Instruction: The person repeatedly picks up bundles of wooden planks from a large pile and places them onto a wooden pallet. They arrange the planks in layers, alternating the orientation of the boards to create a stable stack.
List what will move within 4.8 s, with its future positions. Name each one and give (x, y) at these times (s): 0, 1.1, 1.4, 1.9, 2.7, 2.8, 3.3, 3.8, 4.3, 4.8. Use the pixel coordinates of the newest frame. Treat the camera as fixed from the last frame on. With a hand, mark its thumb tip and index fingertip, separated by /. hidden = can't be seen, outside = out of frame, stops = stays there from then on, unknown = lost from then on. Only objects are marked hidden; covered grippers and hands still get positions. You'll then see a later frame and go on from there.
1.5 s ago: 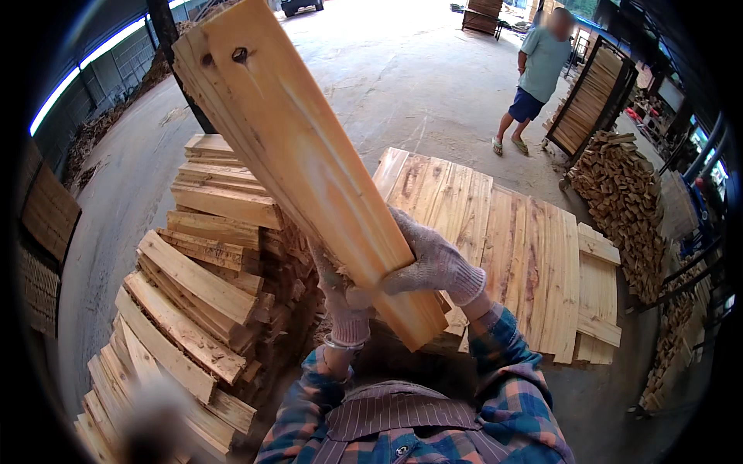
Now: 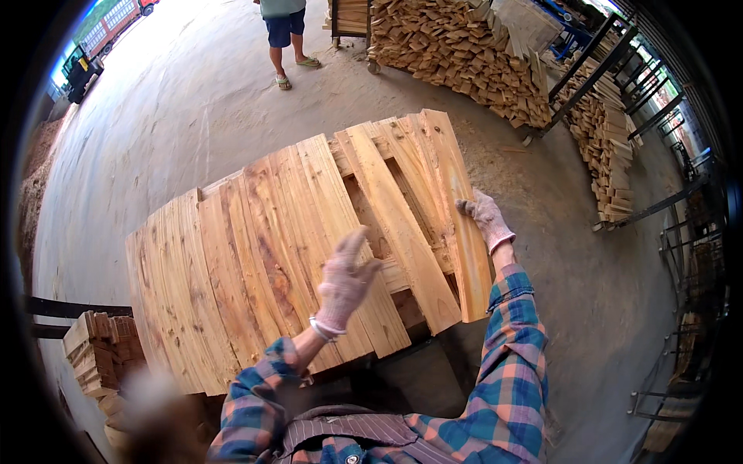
bundle of wooden planks: (439, 215) (428, 211) (449, 203) (437, 189) stops
pale wooden plank: hidden hidden hidden (72, 337) (67, 352) (67, 351) (74, 374) (93, 353) (224, 445) (399, 351)
pale wooden plank: hidden hidden hidden (76, 346) (71, 358) (72, 357) (79, 377) (94, 367) (129, 354) (172, 385)
left hand: (379, 263)/(362, 229) (317, 258)/(295, 233) (323, 254)/(301, 227) (332, 249)/(313, 225) (123, 411)/(122, 403) (126, 411)/(127, 402) (111, 383)/(115, 351) (112, 341)/(119, 292) (82, 326)/(95, 258) (115, 362)/(130, 345)
right hand: (460, 199)/(459, 195) (433, 215)/(450, 182) (463, 195)/(477, 171) (470, 189)/(478, 165) (111, 324)/(85, 304) (111, 325)/(86, 306) (125, 356)/(97, 320) (180, 381)/(150, 298) (239, 390)/(314, 288) (439, 320)/(442, 315)

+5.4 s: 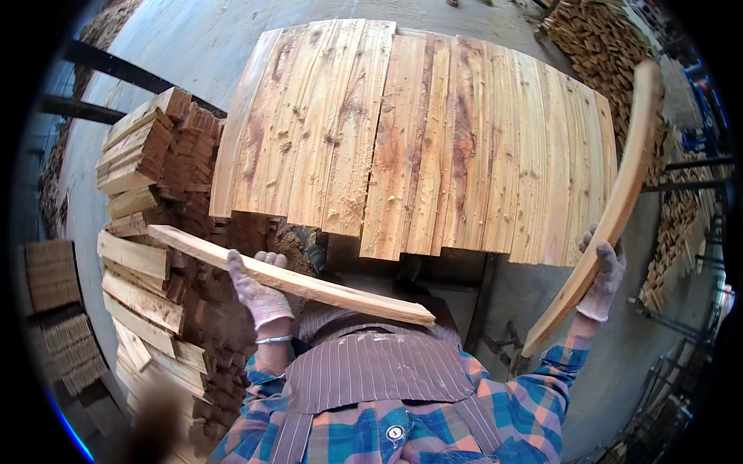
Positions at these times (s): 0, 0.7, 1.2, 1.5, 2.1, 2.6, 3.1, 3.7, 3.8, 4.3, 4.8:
pale wooden plank: (612, 220) (393, 166) (306, 190) (275, 203) (323, 188) (298, 177) (354, 195) stops
pale wooden plank: (290, 282) (337, 239) (313, 260) (295, 189) (356, 33) (348, 32) stops
bundle of wooden planks: (134, 153) (134, 153) (134, 153) (134, 153) (134, 153) (134, 153) (123, 170) (123, 188) (134, 199) (190, 191) outside
left hand: (231, 251)/(259, 254) (295, 213)/(301, 207) (290, 243)/(308, 239) (292, 184)/(309, 172) (339, 207)/(337, 161) (336, 183)/(310, 136) (135, 166)/(131, 185) (133, 200)/(138, 201) (144, 220)/(149, 214) (176, 205)/(164, 194) (283, 80)/(278, 68)
right hand: (598, 242)/(602, 221) (467, 220)/(457, 162) (329, 225)/(322, 167) (367, 238)/(349, 180) (386, 52)/(371, 30) (279, 83)/(266, 46) (156, 128)/(158, 96) (121, 167)/(127, 148) (132, 184)/(139, 162) (199, 171)/(214, 167) (392, 51)/(358, 39)

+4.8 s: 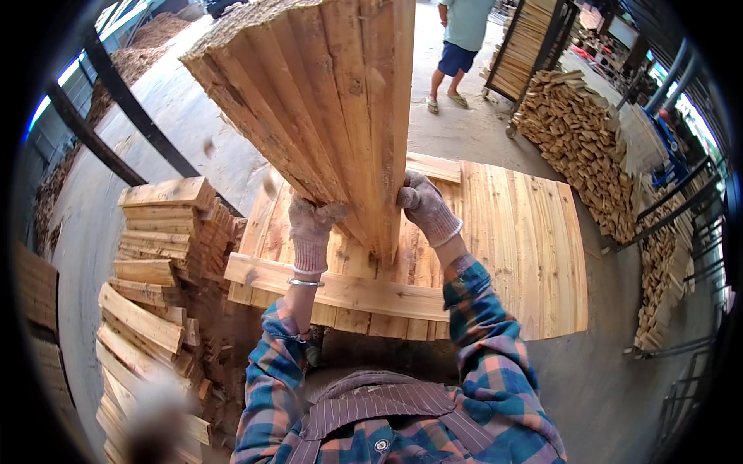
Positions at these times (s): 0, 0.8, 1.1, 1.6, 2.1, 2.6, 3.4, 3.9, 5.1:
pale wooden plank: (424, 166) (424, 166) (424, 166) (424, 166) (394, 154) (364, 157) stops
bundle of wooden planks: (331, 128) (324, 230) (349, 224) (348, 223) (352, 202) (352, 202) (357, 226) (345, 225) (371, 226)
reddish wooden plank: hidden (408, 226) (532, 212) (523, 180) (517, 178) (509, 179) (517, 181) stops
reddish wooden plank: hidden hidden hidden hidden hidden hidden (407, 231) (522, 295) (537, 298)
left hand: (308, 203)/(302, 190) (332, 215)/(317, 191) (350, 214)/(326, 186) (344, 216)/(320, 187) (434, 194)/(437, 161) (444, 189)/(436, 162) (369, 229)/(339, 191) (341, 221)/(323, 190) (379, 226)/(338, 201)
right hand: (397, 196)/(369, 179) (402, 211)/(408, 201) (525, 239)/(523, 204) (509, 179)/(504, 172) (519, 184)/(504, 170) (527, 189)/(509, 170) (399, 208)/(405, 196) (535, 294)/(533, 283) (547, 312)/(538, 275)

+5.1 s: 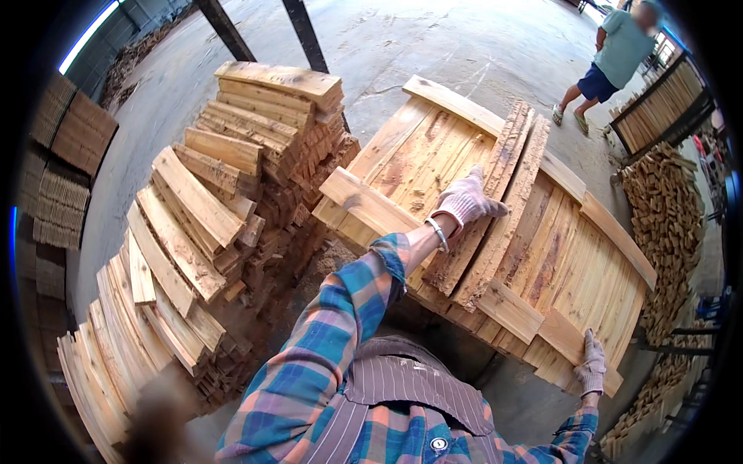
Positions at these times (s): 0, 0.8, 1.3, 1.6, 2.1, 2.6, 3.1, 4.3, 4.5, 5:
pale wooden plank: (424, 246) (450, 264) (442, 260) (432, 252) (442, 252) (442, 252) (442, 252) (442, 252) (442, 252) hidden
bundle of wooden planks: (493, 209) (486, 204) (486, 204) (486, 204) (479, 201) (483, 198) (491, 209) (427, 181) (422, 179) (443, 185)
left hand: (506, 215)/(472, 168) (386, 246)/(417, 197) (363, 245)/(394, 205) (371, 246)/(398, 210) (445, 186)/(432, 158) (478, 190)/(471, 190) (399, 163)/(402, 167) (388, 159)/(370, 139) (387, 156)/(369, 138) (387, 148)/(376, 139)
right hand: (579, 369)/(592, 332) (584, 361)/(591, 328) (573, 361)/(576, 332) (566, 315)/(580, 286) (510, 210)/(502, 205) (506, 203)/(500, 195) (538, 231)/(543, 221) (478, 203)/(480, 202) (458, 201)/(498, 187) (493, 218)/(513, 202)

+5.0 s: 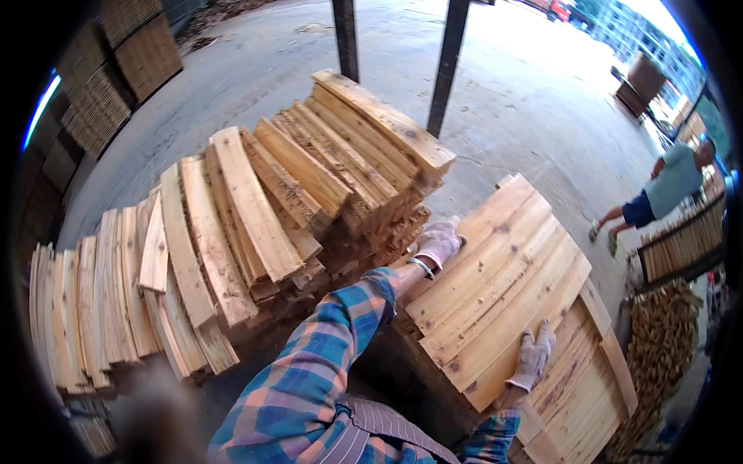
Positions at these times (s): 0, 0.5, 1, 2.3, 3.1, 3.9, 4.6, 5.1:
bundle of wooden planks: (250, 206) (250, 206) (250, 206) (242, 208) (289, 268) (447, 179) (616, 427) (582, 409)
left hand: (465, 239)/(456, 224) (387, 327)/(351, 283) (261, 336)/(269, 329) (270, 297)/(286, 287) (310, 323)/(310, 311) (418, 272)/(411, 244) (579, 408)/(581, 377) (546, 357)/(552, 336)
right hand: (530, 333)/(551, 324) (530, 322)/(550, 300) (302, 282)/(320, 240) (306, 220)/(315, 210) (312, 298)/(318, 286) (455, 349)/(500, 248) (611, 421)/(595, 396) (588, 417)/(585, 411)

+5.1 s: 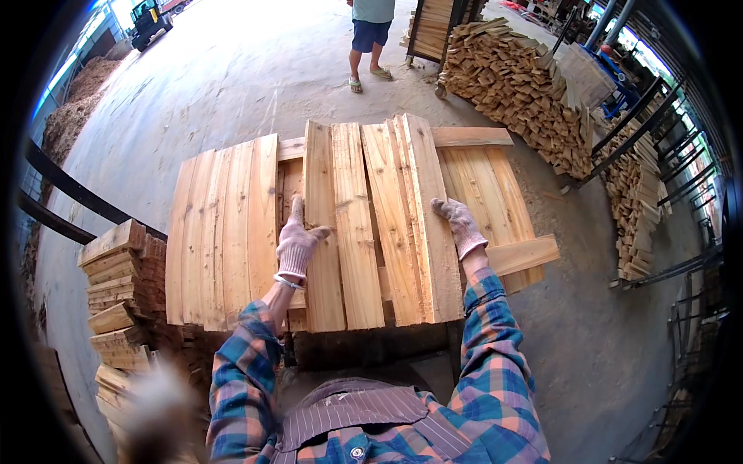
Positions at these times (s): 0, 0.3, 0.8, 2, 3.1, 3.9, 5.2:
bundle of wooden planks: (223, 230) (223, 230) (223, 230) (223, 245) (197, 258) stops
bundle of wooden planks: (377, 220) (382, 220) (328, 227) (372, 222) (145, 338) stops
bundle of wooden planks: (111, 341) (111, 341) (111, 341) (111, 341) (121, 354) (151, 394) (227, 142)
left hand: (317, 225)/(302, 209) (315, 246)/(290, 210) (287, 245)/(260, 222) (176, 250)/(164, 253) (164, 362)/(168, 354) (198, 420)/(211, 402) (252, 243)/(243, 233)
right hand: (437, 203)/(433, 202) (458, 195)/(455, 198) (406, 201)/(404, 206) (464, 200)/(473, 181) (142, 342)/(118, 323) (191, 376)/(202, 375) (282, 247)/(316, 171)

